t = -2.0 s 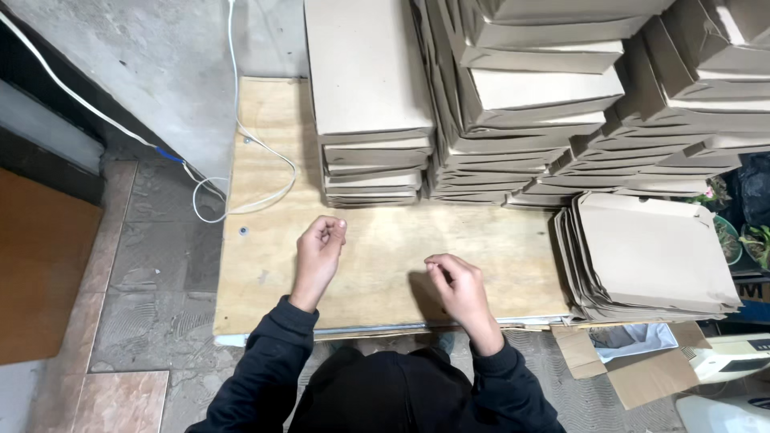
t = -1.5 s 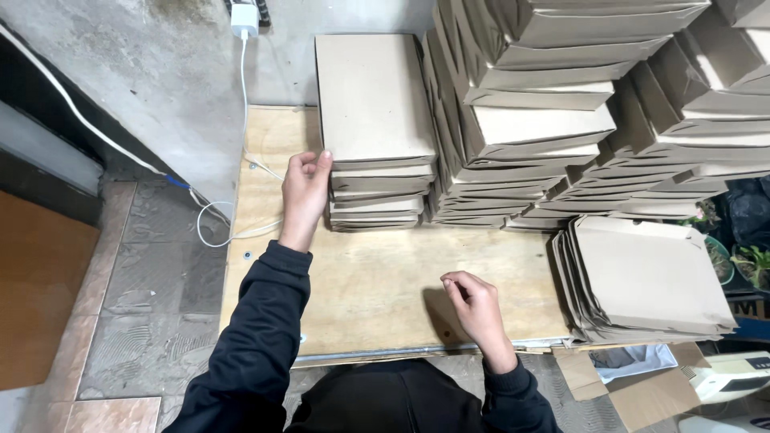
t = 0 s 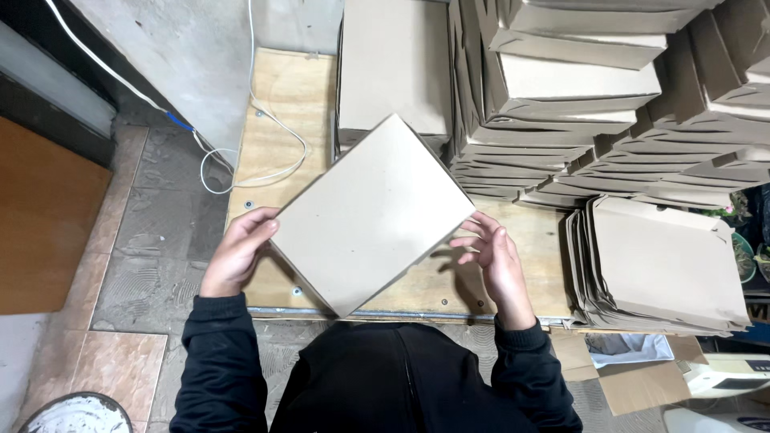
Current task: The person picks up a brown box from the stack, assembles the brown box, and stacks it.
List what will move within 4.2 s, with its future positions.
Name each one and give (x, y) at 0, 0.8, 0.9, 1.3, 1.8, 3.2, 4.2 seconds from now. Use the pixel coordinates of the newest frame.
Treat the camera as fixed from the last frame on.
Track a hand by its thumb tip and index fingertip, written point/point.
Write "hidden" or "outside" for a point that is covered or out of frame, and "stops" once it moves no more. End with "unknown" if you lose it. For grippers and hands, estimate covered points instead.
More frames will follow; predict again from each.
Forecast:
brown cardboard box lid: (371, 214) (392, 255) (393, 256) (397, 256) (398, 253) (397, 249) (510, 251)
left hand: (270, 218)/(278, 209) (327, 205)/(330, 203) (329, 205)/(329, 203) (334, 216)/(331, 207) (340, 231)/(329, 212) (333, 254)/(317, 244) (417, 291)/(436, 278)
right hand: (504, 226)/(470, 214) (470, 267)/(463, 258) (468, 267)/(463, 259) (472, 264)/(466, 260) (470, 264)/(467, 259) (460, 272)/(467, 258) (498, 312)/(534, 297)

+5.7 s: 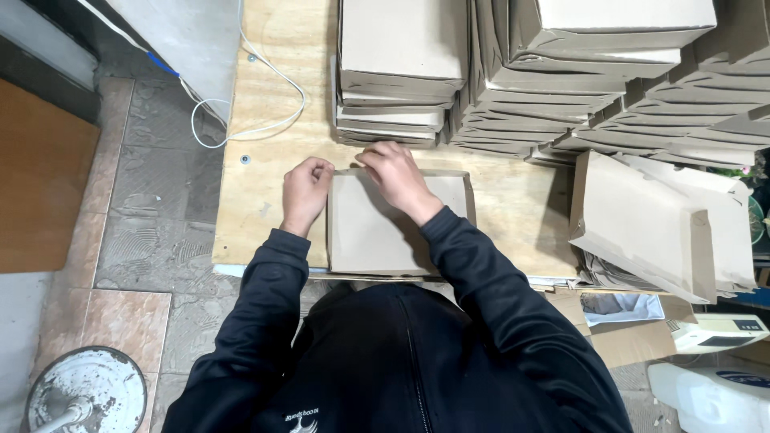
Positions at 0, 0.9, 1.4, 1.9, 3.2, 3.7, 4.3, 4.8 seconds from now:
brown cardboard box tray: (397, 223) (397, 223) (398, 223) (399, 222) (402, 222) (396, 242) stops
left hand: (328, 167)/(331, 167) (332, 167)/(333, 169) (335, 169)/(336, 170) (319, 168)/(323, 169) (339, 268)/(338, 263) (353, 187)/(348, 180) (356, 162)/(357, 165) (352, 162)/(355, 163)
right hand: (368, 167)/(360, 164) (352, 176)/(356, 178) (349, 174)/(354, 173) (351, 173)/(356, 172) (437, 154)/(437, 156) (402, 175)/(400, 172) (377, 168)/(373, 169) (379, 168)/(375, 170)

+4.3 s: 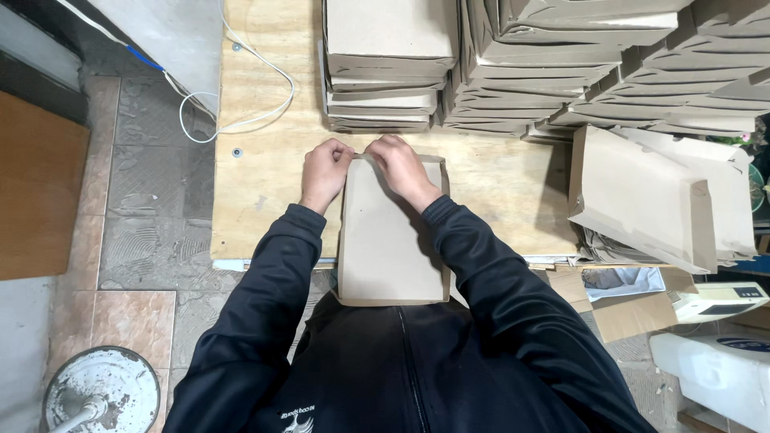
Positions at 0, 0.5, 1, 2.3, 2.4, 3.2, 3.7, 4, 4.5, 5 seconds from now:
brown cardboard box tray: (392, 229) (392, 230) (392, 229) (375, 223) (371, 221) (417, 211) (410, 219) stops
left hand: (350, 150)/(352, 153) (346, 150)/(349, 151) (352, 151)/(351, 155) (318, 153)/(323, 142) (304, 148)/(309, 135) (343, 243)/(337, 228) (352, 261)/(338, 240) (331, 161)/(331, 162) (345, 154)/(344, 157) (334, 156)/(338, 160)
right hand: (372, 154)/(368, 156) (374, 155)/(371, 157) (368, 157)/(369, 157) (410, 160)/(417, 126) (433, 180)/(453, 146) (425, 146)/(421, 150) (407, 166)/(400, 164) (370, 168)/(367, 159) (364, 163)/(361, 159) (360, 165)/(362, 162)

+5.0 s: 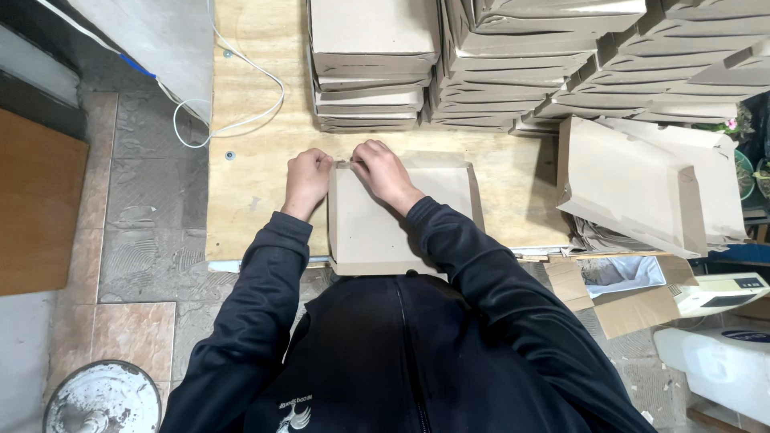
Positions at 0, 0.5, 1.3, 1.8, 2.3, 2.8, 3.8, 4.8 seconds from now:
brown cardboard box tray: (403, 216) (400, 216) (382, 219) (390, 212) (400, 231) (386, 234) stops
left hand: (327, 157)/(331, 161) (328, 169)/(328, 170) (301, 167)/(306, 168) (304, 207)/(307, 204) (351, 291)/(348, 288) (336, 172)/(336, 167) (332, 154)/(335, 154) (320, 155)/(324, 158)
right hand: (353, 165)/(354, 162) (353, 165)/(354, 161) (463, 186)/(479, 165) (455, 161)/(453, 151) (397, 153)/(394, 158) (360, 159)/(357, 155) (359, 161)/(353, 159) (359, 161)/(353, 160)

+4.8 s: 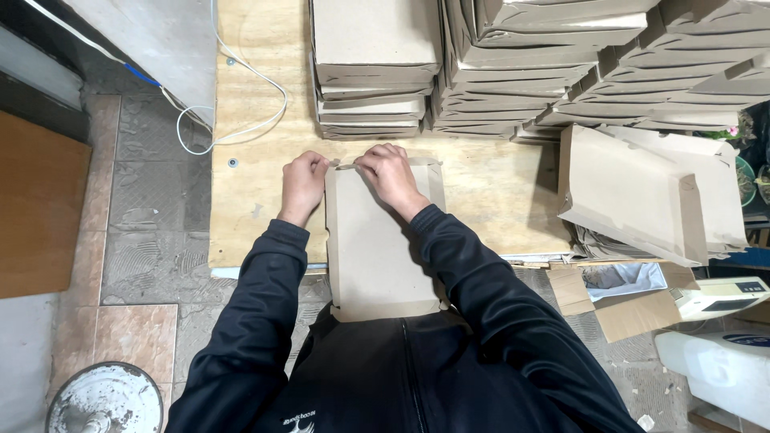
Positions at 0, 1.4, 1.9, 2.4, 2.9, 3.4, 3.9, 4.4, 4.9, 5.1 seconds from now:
brown cardboard box lid: (633, 194) (538, 183) (466, 190) (446, 193) (428, 197) stops
brown cardboard box tray: (384, 241) (354, 219) (286, 189) (434, 201) (611, 228) (672, 204) (629, 191) (631, 189) (654, 186) (654, 186)
left hand: (322, 161)/(326, 163) (286, 177)/(290, 173) (185, 178)/(186, 175) (311, 222)/(299, 197) (481, 243)/(487, 217) (575, 211)/(567, 230) (570, 207)/(556, 218) (579, 208)/(553, 226) (472, 204)/(461, 213) (378, 195)/(358, 188)
right hand: (361, 167)/(355, 166) (471, 225)/(466, 209) (402, 238)/(396, 218) (528, 319)/(530, 289) (709, 255)/(714, 241) (742, 219)/(750, 197) (676, 206)/(686, 187) (685, 194)/(697, 175) (682, 205)/(679, 194) (540, 214)/(534, 208)

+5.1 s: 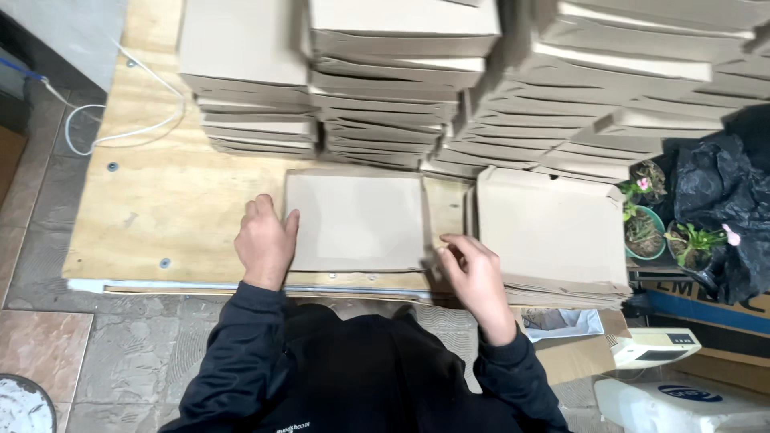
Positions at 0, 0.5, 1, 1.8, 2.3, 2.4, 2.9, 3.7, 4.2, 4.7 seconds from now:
brown cardboard box lid: (357, 221) (320, 231) (300, 235) (294, 226) (294, 226) (294, 226) (294, 225) (291, 217) (301, 216) (273, 212)
left hand: (294, 213)/(271, 204) (243, 220)/(245, 223) (255, 211)/(244, 195) (360, 199)/(361, 183) (360, 196)/(362, 180) (359, 197)/(363, 183) (360, 192)/(362, 174) (293, 143)/(299, 142) (202, 150)/(201, 140) (167, 194)/(159, 187)
right hand: (446, 244)/(441, 238) (404, 233)/(407, 228) (369, 221)/(373, 216) (366, 206)/(363, 202) (366, 206)/(363, 202) (364, 206)/(362, 201) (361, 208)/(357, 204) (367, 206)/(367, 187) (402, 156)/(400, 155) (343, 214)/(354, 168)

